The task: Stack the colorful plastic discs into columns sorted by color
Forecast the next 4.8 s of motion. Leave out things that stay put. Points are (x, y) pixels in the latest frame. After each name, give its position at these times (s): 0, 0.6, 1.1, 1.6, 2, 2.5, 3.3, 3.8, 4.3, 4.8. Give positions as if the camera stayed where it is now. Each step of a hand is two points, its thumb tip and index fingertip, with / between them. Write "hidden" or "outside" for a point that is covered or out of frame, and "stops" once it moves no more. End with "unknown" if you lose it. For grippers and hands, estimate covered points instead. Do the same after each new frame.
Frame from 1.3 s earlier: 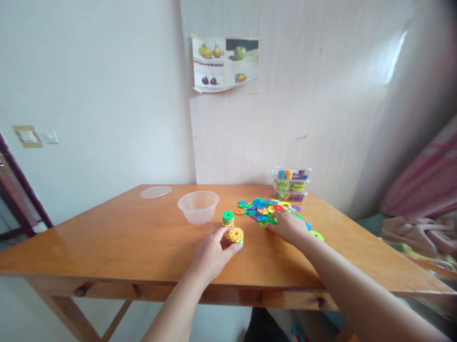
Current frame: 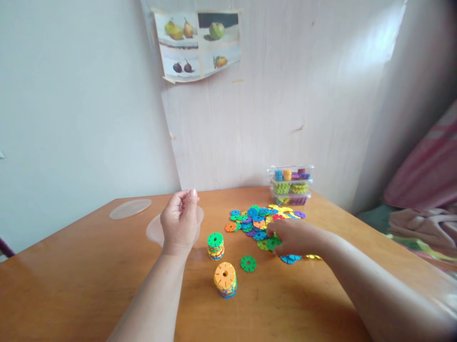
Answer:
lime green plastic disc: hidden hidden (285, 231) (268, 228) (248, 263) (248, 263) hidden hidden hidden hidden
green plastic disc: hidden hidden (276, 239) (276, 239) (275, 240) (275, 240) (246, 261) stops
left hand: (194, 192)/(195, 194) (204, 205)/(203, 206) stops
right hand: (278, 252)/(271, 239) (259, 258)/(250, 243) (285, 243)/(286, 235) (272, 229)/(273, 234) (257, 249)/(254, 248) (282, 249)/(279, 238) (253, 260)/(251, 256) (247, 276)/(245, 263) (269, 222)/(270, 216) (275, 221)/(280, 219)

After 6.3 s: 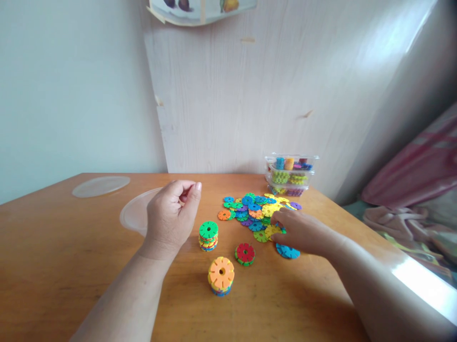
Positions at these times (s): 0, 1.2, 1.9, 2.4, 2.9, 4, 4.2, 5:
yellow plastic disc: (273, 232) (245, 249) (245, 249) (245, 249) (245, 249) hidden hidden hidden
blue plastic disc: (288, 251) (288, 251) (288, 251) (287, 247) (265, 246) (245, 245) (245, 245) hidden
lime green plastic disc: (261, 236) (261, 236) (261, 236) (261, 236) (261, 236) (263, 233) (264, 229) (247, 249)
left hand: (198, 191)/(197, 194) (197, 189)/(195, 192) (189, 183)/(190, 186) stops
right hand: (276, 235)/(275, 227) (275, 240)/(276, 230) (270, 242)/(267, 234) (289, 258)/(289, 243) (266, 238)/(271, 242) (266, 236)/(269, 237) (269, 223)/(274, 232) (249, 269)/(249, 249)

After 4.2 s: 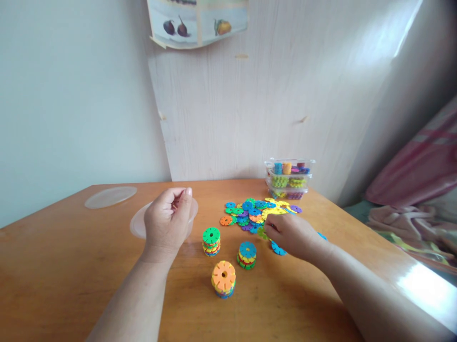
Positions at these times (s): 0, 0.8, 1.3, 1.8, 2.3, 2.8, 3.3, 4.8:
lime green plastic disc: (264, 234) (248, 253) (246, 255) (246, 255) (246, 255) (246, 255) hidden hidden
blue plastic disc: (278, 249) hidden hidden (279, 247) (276, 247) (252, 248) (246, 255) (246, 255)
right hand: (268, 227)/(274, 236) (250, 273)/(250, 253) (265, 245)/(262, 233) (286, 252)/(280, 242) (282, 250)/(277, 242) (259, 244)/(259, 242) (270, 216)/(268, 215) (251, 213)/(248, 214)

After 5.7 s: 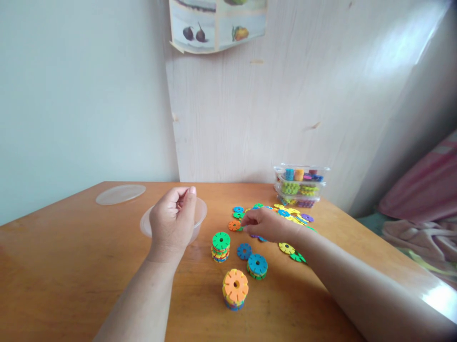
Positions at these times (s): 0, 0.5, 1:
orange plastic disc: (234, 225) (236, 224) (244, 219)
right hand: (246, 232)/(242, 230) (238, 225)/(236, 226) (249, 220)/(248, 222)

